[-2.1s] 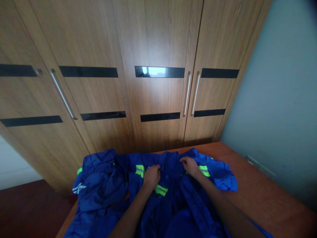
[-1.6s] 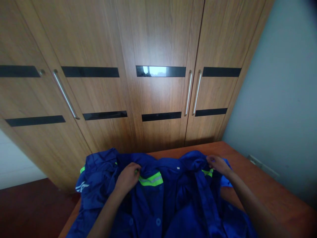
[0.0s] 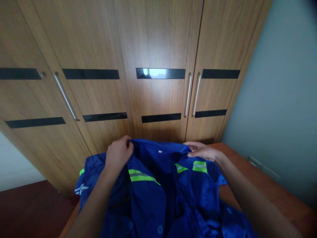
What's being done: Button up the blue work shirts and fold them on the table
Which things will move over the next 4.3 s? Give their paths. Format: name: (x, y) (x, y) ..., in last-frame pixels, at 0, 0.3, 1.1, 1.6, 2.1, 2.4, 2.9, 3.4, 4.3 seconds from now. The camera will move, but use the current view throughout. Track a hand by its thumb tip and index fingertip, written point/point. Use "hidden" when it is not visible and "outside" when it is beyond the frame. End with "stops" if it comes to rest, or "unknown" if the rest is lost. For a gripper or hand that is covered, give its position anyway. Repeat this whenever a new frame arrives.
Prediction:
blue work shirt with neon reflective stripes: (172, 202) (173, 203) (172, 200) (171, 193) (172, 197) (174, 196) stops
left hand: (131, 142)/(131, 142) (131, 144)/(132, 144) (132, 139)/(132, 139) (139, 128)/(139, 127) (147, 172)/(149, 166) (134, 209)/(134, 205) (117, 216)/(120, 211) (128, 205)/(132, 198) unknown
right hand: (189, 157)/(183, 148) (186, 152)/(186, 153) (190, 138)/(188, 140) (184, 127)/(181, 128) (187, 169)/(182, 163) (192, 195)/(180, 181) (203, 186)/(202, 177) (217, 196)/(210, 193) outside/(188, 218)

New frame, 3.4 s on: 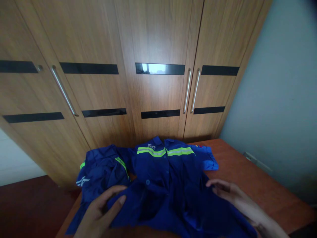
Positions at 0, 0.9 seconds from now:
right hand: (212, 186)/(206, 184) (193, 227)/(184, 207)

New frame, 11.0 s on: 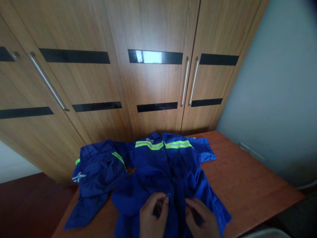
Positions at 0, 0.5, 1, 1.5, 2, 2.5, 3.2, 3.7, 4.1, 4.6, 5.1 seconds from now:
left hand: (167, 199)/(168, 201) (167, 208)/(171, 209) (169, 211)/(176, 209) (170, 208)/(174, 208) (173, 206)/(173, 209) (172, 209)/(173, 215) (173, 208)/(179, 210) (169, 193)/(171, 191) (170, 184)/(173, 184) (169, 173)/(167, 176) (171, 176)/(171, 178)
right hand: (186, 208)/(181, 203) (180, 208)/(176, 207) (176, 207)/(172, 204) (180, 207)/(173, 208) (178, 208)/(173, 207) (176, 204)/(178, 213) (183, 190)/(179, 186) (191, 192)/(189, 195) (188, 186)/(184, 188) (181, 177)/(178, 176) (178, 178)/(174, 176)

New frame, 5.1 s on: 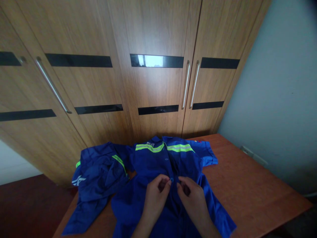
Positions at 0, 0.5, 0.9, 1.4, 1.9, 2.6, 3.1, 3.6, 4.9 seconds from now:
blue work shirt with neon reflective stripes: (173, 186) (173, 186) (172, 186) (172, 186) (172, 188) (173, 188) (172, 186) (171, 180) (172, 177)
left hand: (172, 181)/(172, 183) (170, 184)/(176, 185) (170, 183)/(173, 184) (172, 186)/(173, 183) (171, 187)/(173, 184) (174, 190)/(175, 195) (169, 167)/(169, 165) (169, 161)/(170, 162) (170, 164)/(173, 164)
right hand: (179, 184)/(175, 181) (177, 189)/(172, 182) (172, 202)/(170, 179) (176, 194)/(170, 182) (176, 180)/(175, 186) (177, 173)/(175, 173) (178, 175)/(176, 168) (173, 163)/(173, 162) (176, 163)/(177, 163)

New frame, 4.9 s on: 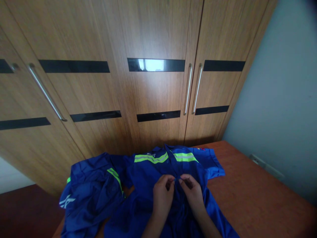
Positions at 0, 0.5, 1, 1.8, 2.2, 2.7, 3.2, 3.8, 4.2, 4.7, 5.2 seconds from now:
left hand: (172, 181)/(176, 181) (173, 182)/(177, 182) (174, 183)/(177, 183) (175, 183)/(174, 180) (175, 183)/(175, 182) (174, 185)/(177, 183) (168, 176)/(172, 172) (170, 168)/(172, 169) (168, 165)/(169, 166) (169, 168)/(170, 168) (167, 168)/(169, 168)
right hand: (180, 180)/(180, 179) (181, 180)/(178, 178) (176, 183)/(177, 181) (178, 184)/(175, 181) (179, 181)/(178, 180) (179, 180)/(178, 181) (175, 166)/(174, 165) (178, 167)/(177, 163) (178, 167)/(177, 163) (176, 172)/(171, 166) (175, 175)/(170, 168)

